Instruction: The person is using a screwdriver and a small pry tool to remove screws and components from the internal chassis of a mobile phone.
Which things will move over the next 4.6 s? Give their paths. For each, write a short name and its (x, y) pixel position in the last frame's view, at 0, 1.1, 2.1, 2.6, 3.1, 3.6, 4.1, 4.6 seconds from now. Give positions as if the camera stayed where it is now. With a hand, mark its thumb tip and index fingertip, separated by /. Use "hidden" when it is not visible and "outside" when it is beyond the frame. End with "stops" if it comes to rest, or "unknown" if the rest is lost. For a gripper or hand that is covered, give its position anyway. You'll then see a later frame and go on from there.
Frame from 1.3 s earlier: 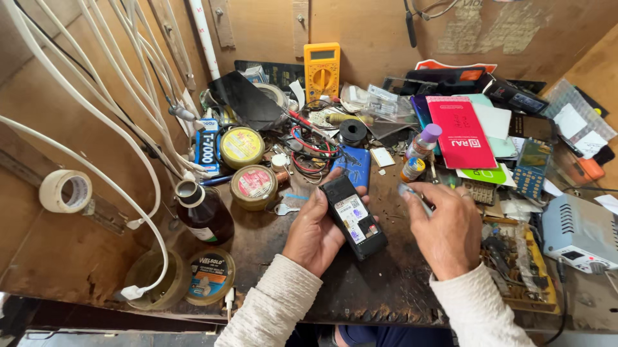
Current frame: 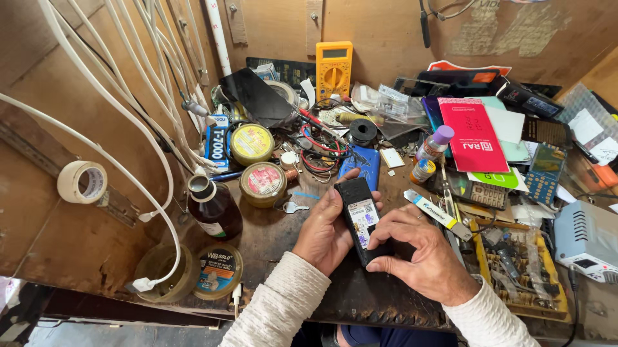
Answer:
black mobile phone with white label: (364, 221) (360, 209) (358, 213) (360, 214) (359, 215) (364, 216) (368, 200) (367, 201)
metal tweezers: (457, 251) (457, 251) (457, 251) (457, 251) (457, 251) (452, 239) (447, 228) (446, 219)
left hand: (330, 185)/(356, 172) (332, 187)/(349, 169) (324, 186)/(343, 168) (328, 184)/(348, 167) (331, 186)/(350, 169) (338, 186)/(356, 169) (345, 170)/(364, 156) (342, 172)/(361, 159)
right hand: (368, 271)/(375, 248) (362, 241)/(371, 240) (373, 238)/(380, 236) (480, 242)/(488, 241) (473, 239)/(475, 237) (456, 238)/(462, 233) (442, 227)/(455, 237) (438, 223)/(451, 226)

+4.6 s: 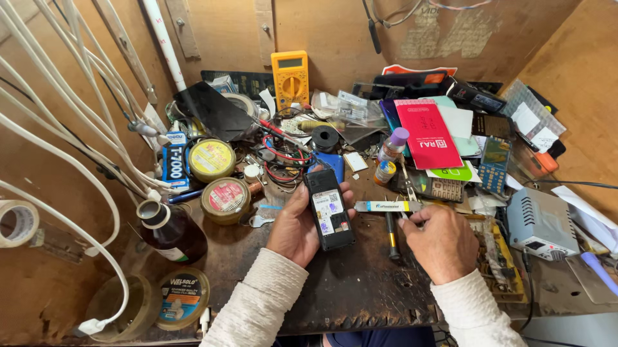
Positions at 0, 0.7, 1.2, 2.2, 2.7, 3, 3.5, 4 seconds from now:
metal tweezers: (407, 219) (456, 210) (344, 227) (345, 228) (341, 229) (351, 235) (341, 254) (350, 245)
right hand: (401, 222)/(414, 224) (467, 213)/(453, 205) (341, 225)/(348, 230) (343, 226)/(355, 227) (341, 225)/(348, 226) (359, 238)/(363, 237) (345, 254)/(351, 252) (356, 245)/(362, 243)

